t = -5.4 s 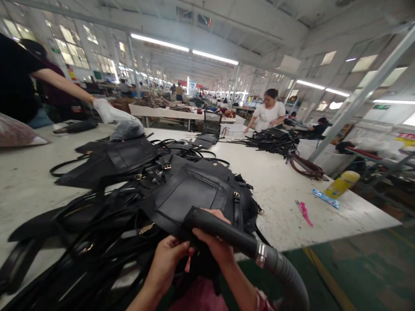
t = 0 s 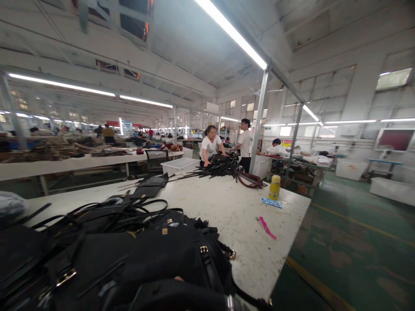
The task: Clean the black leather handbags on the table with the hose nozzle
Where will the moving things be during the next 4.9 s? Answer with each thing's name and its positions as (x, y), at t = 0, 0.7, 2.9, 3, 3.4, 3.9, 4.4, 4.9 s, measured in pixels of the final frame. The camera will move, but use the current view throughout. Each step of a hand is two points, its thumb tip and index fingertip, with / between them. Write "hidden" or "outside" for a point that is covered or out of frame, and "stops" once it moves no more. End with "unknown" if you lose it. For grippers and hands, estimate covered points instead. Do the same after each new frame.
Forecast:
black hose nozzle: hidden (203, 294) hidden hidden hidden outside outside outside
pink-handled thread snips: (265, 226) (265, 226) (265, 226) (265, 226) (246, 236) (223, 249) outside (163, 303)

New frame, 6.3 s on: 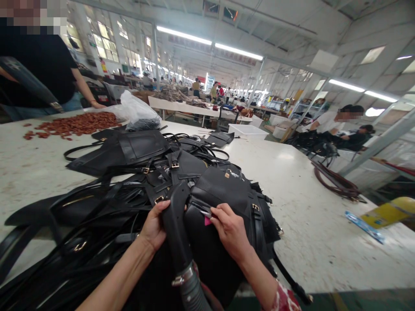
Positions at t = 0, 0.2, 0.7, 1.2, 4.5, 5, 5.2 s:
pink-handled thread snips: (207, 217) (207, 217) (206, 216) (204, 217) outside outside outside
right hand: (215, 217)/(209, 212) (213, 218)/(207, 213) (215, 212)/(209, 214) (211, 219)/(205, 214) outside outside outside

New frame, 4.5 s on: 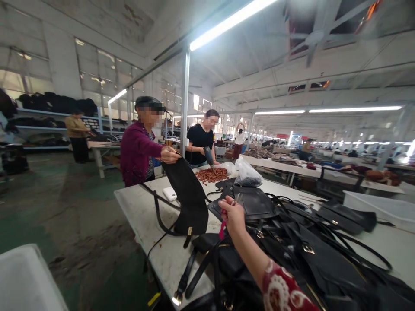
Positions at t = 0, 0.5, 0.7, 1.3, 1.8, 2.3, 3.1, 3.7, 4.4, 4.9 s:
pink-handled thread snips: (224, 223) (202, 200) (217, 191) (285, 254) outside outside outside outside outside outside
black leather bag panel with straps and buckle: (190, 197) (191, 183) (200, 172) (222, 253) (225, 246) stops
right hand: (219, 201)/(225, 197) (203, 181)/(202, 182) (219, 174)/(217, 175) (276, 256)/(266, 243) outside outside outside outside outside outside

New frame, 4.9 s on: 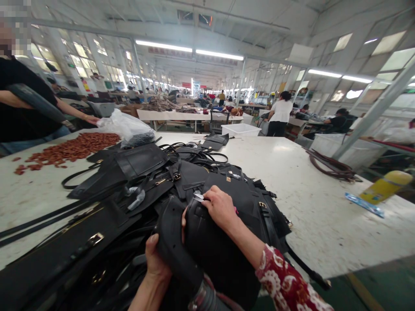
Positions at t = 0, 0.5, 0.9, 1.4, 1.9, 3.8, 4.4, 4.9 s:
black hose nozzle: (175, 246) (180, 239) (180, 238) (179, 239) (176, 243) hidden (221, 224) (207, 227)
black leather bag panel with pocket: (222, 251) (222, 251) (222, 251) (222, 251) (222, 251) (222, 251) (208, 261) (200, 249)
pink-handled thread snips: (204, 200) (204, 197) (205, 196) (208, 190) (200, 209) (315, 221) stops
left hand: (160, 233)/(176, 215) (166, 227)/(186, 217) (165, 226)/(184, 215) (163, 226)/(182, 214) (160, 230)/(178, 217) unknown
right hand: (204, 201)/(202, 201) (207, 199)/(204, 199) (206, 200)/(204, 200) (209, 194)/(207, 195) (200, 213)/(198, 210) (270, 210)/(266, 199) (226, 258)/(219, 212) (219, 250)/(202, 222)

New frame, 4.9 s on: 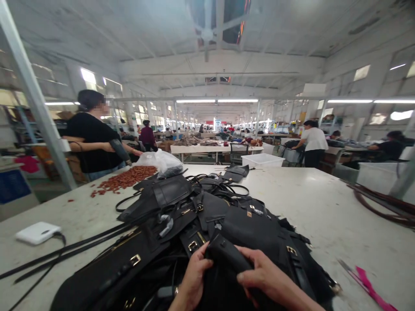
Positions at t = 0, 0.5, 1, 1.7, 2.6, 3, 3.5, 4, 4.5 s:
black hose nozzle: (230, 257) (256, 241) (253, 255) (253, 277) (260, 247) outside outside (313, 309) (270, 279)
black leather bag panel with pocket: (224, 289) (234, 289) (236, 305) outside (235, 310) (246, 304) outside outside outside
left hand: (217, 267)/(220, 239) (223, 248)/(225, 229) (225, 248)/(225, 229) (220, 254)/(222, 239) (221, 253)/(221, 242) (234, 245)/(231, 241) (231, 245)/(228, 239) unknown
right hand: (243, 284)/(226, 252) (253, 246)/(244, 228) (243, 248)/(234, 236) (249, 288)/(235, 257) (253, 250)/(248, 225) outside/(334, 279) (319, 310)/(299, 280) (305, 309)/(288, 278) (265, 283)/(252, 257)

